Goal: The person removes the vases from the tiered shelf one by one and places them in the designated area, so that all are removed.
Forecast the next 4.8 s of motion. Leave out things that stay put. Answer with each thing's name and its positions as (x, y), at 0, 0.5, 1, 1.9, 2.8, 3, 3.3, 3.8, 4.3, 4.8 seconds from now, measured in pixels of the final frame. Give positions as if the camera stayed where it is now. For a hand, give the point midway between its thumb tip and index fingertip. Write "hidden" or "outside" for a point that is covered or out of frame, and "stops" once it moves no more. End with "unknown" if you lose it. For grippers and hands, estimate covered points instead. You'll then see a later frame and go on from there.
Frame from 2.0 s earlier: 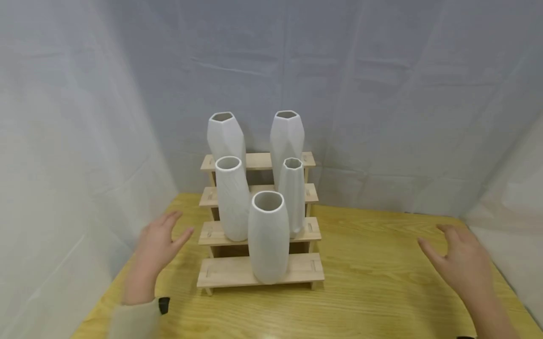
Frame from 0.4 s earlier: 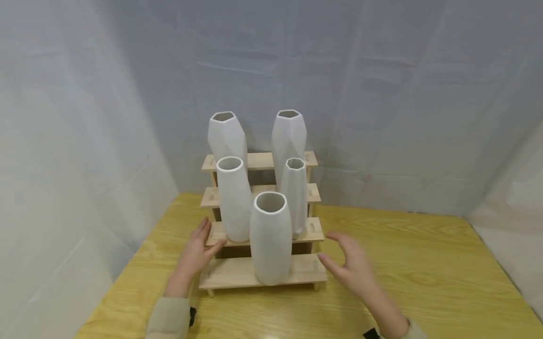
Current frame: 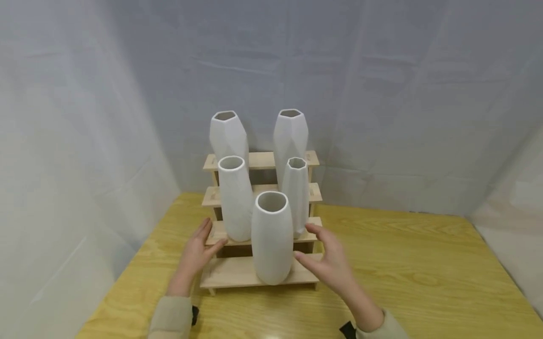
wide white oval vase: (272, 238) (272, 238) (272, 238) (277, 242) (319, 238) (329, 235) (345, 231) (370, 229) (394, 229) (415, 229)
right hand: (292, 237) (274, 230) (267, 226) (270, 228) (313, 226) (324, 224) (340, 223) (365, 220) (388, 219) (409, 220)

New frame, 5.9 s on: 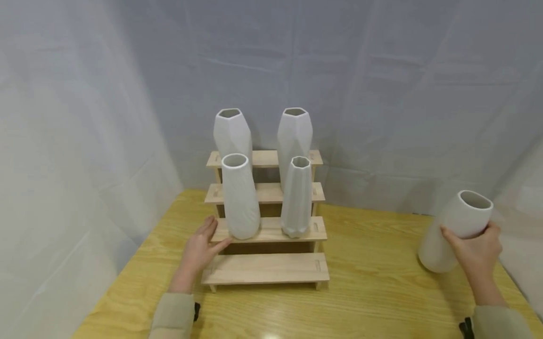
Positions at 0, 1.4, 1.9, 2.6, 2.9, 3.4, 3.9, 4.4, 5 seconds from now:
wide white oval vase: (455, 232) (465, 228) stops
right hand: (450, 222) (461, 219) (458, 220) (468, 219) (470, 222) (462, 227) (422, 223) (383, 218) (339, 213)

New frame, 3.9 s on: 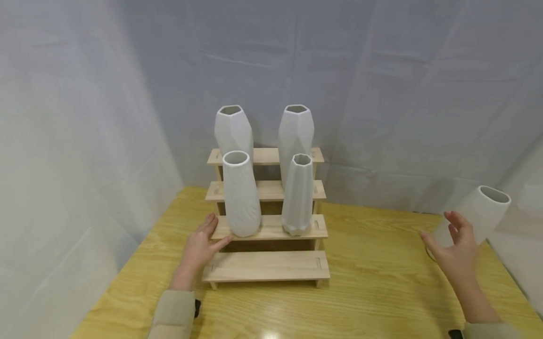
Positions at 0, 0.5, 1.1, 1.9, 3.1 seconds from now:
right hand: (423, 221) (384, 216) (340, 211) (308, 203) (290, 195)

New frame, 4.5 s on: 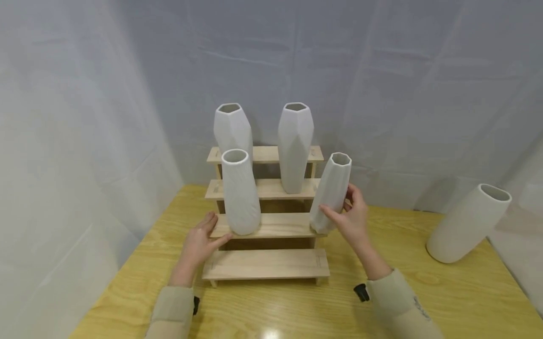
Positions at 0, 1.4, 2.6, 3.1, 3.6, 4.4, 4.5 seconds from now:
slim white fluted vase: (331, 193) (400, 209) (419, 220) (418, 222) (416, 224) (422, 225) (422, 225)
right hand: (322, 194) (388, 210) (408, 218) (407, 220) (406, 222) (412, 222) (412, 223)

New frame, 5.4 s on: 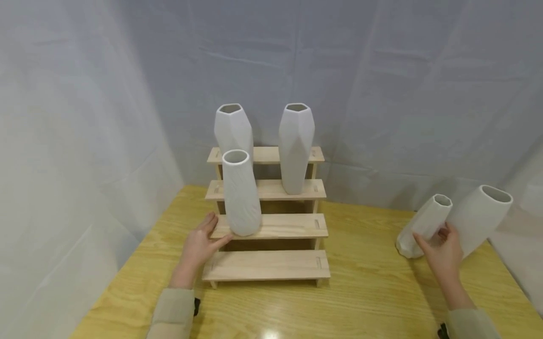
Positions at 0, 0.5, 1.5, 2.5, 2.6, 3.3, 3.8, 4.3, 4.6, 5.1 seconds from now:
right hand: (417, 225) (420, 229) (401, 235) (354, 226) (346, 225) (293, 216) (262, 210) (242, 202) stops

